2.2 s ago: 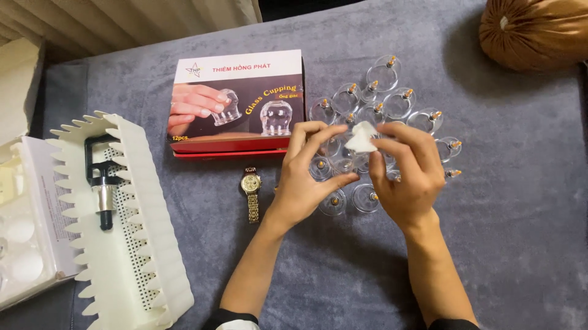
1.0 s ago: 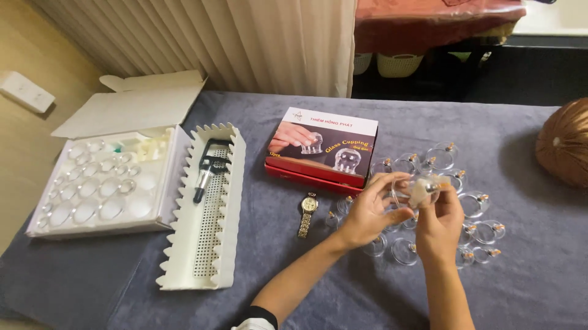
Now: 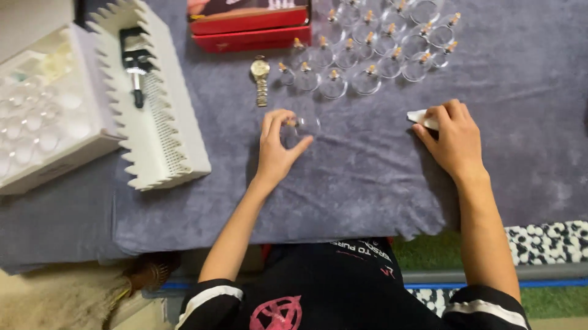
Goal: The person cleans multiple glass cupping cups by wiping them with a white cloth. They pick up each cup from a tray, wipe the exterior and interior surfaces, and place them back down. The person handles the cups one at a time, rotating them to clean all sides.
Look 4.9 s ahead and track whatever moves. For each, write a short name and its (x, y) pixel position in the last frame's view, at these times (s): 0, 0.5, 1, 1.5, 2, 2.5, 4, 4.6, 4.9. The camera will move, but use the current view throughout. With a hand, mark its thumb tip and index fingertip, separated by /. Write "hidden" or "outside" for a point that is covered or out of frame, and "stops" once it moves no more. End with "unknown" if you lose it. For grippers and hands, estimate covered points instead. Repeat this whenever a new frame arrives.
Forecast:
small white cloth: (423, 118) (424, 118) (425, 116) (343, 161) (343, 160) (344, 160) outside (287, 2) outside
clear cupping cup with orange valve: (301, 129) (286, 104) stops
clear cupping cup with orange valve: (49, 139) (49, 139) (49, 139) (50, 140) (48, 139) (53, 142) (307, 6) (301, 0) outside
left hand: (310, 138)/(294, 119) (294, 113)/(275, 92) (100, 134)/(117, 120) (43, 126)/(40, 124) (57, 140)/(57, 155) (57, 147)/(68, 156) (301, 1)/outside outside outside
right hand: (415, 127)/(431, 117) (421, 118)/(430, 117) (425, 116)/(430, 117) (346, 161)/(349, 162) (344, 157)/(351, 160) (345, 157)/(354, 159) outside (299, 27)/(285, 2) outside

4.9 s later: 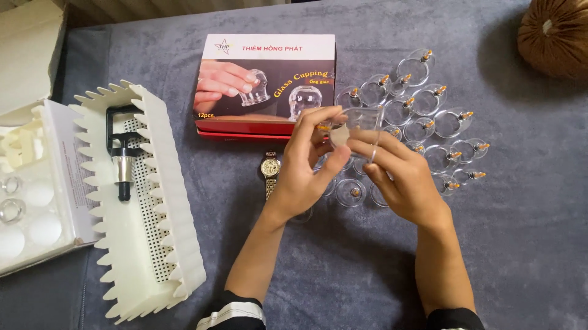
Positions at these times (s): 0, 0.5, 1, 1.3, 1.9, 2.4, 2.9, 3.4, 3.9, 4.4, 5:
small white cloth: (339, 137) (397, 149) (440, 135) (392, 144) (415, 146) (400, 153) (409, 153) (411, 164) (408, 168) (404, 154) (436, 161)
clear cupping cup with orange valve: (355, 132) (358, 130) (360, 132) (360, 138) (390, 151) (369, 136) (386, 146) (383, 151) (383, 152) (380, 145) (379, 148)
left hand: (347, 149)/(339, 109) (355, 156)/(336, 111) (358, 159)/(342, 117) (361, 160)/(349, 122) (386, 180)/(377, 137) (364, 163)/(340, 119) (374, 173)/(368, 123) (379, 177)/(368, 134) (382, 177)/(371, 133) (374, 172)/(361, 129) (370, 177)/(358, 129)
right hand: (362, 160)/(343, 141) (381, 156)/(393, 149) (438, 143)/(458, 140) (395, 150)/(404, 154) (416, 150)/(447, 143) (401, 154)/(427, 163) (405, 153)/(413, 159) (400, 161)/(415, 160) (395, 163)/(417, 164) (396, 157)/(418, 148) (440, 154)/(426, 154)

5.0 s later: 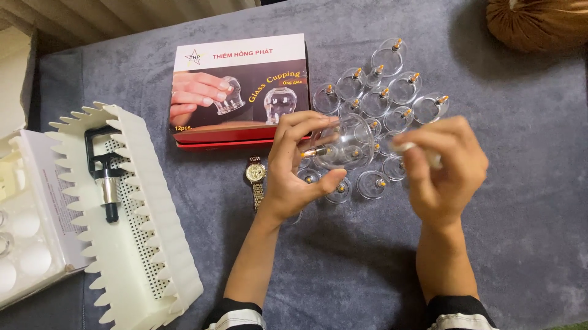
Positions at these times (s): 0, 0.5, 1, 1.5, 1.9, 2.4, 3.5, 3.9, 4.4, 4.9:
small white cloth: (409, 148) (392, 182) (411, 159) (332, 150) (341, 156) (345, 138) (360, 143) (386, 120) (371, 138) (347, 142)
left hand: (344, 171)/(327, 125) (343, 168)/(323, 122) (341, 172)/(322, 123) (351, 173)/(327, 121) (339, 179)/(324, 127) (341, 176)/(325, 124) (349, 165)/(337, 120) (344, 162)/(322, 113) (359, 176)/(341, 127) (350, 154)/(340, 128)
right hand: (410, 141)/(399, 142) (375, 152)/(363, 156) (386, 152)/(421, 148) (369, 181)/(334, 150) (342, 185)/(336, 165) (339, 168)/(344, 136) (351, 165)/(364, 157) (395, 143)/(385, 138) (373, 151)/(377, 132) (376, 164)/(349, 150)

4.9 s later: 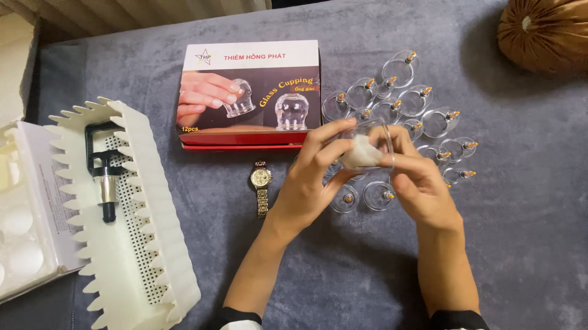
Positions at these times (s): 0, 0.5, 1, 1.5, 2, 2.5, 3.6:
small white cloth: (362, 153) (369, 160) (360, 158) (350, 166) (387, 159) (381, 158) (363, 166)
clear cupping cup with orange valve: (365, 148) (368, 149) (360, 144) (358, 154) (382, 152) (372, 148) (357, 166)
left hand: (364, 166)/(359, 140) (365, 166)/(370, 144) (354, 162)/(362, 145) (363, 181)/(342, 134) (376, 181)/(364, 129) (372, 179)/(353, 140) (380, 177)/(359, 138)
right hand: (392, 178)/(362, 162) (368, 173)/(375, 167) (356, 169)/(359, 162) (358, 181)/(352, 172) (394, 159)/(390, 158) (370, 167)/(382, 165) (380, 166)/(360, 149)

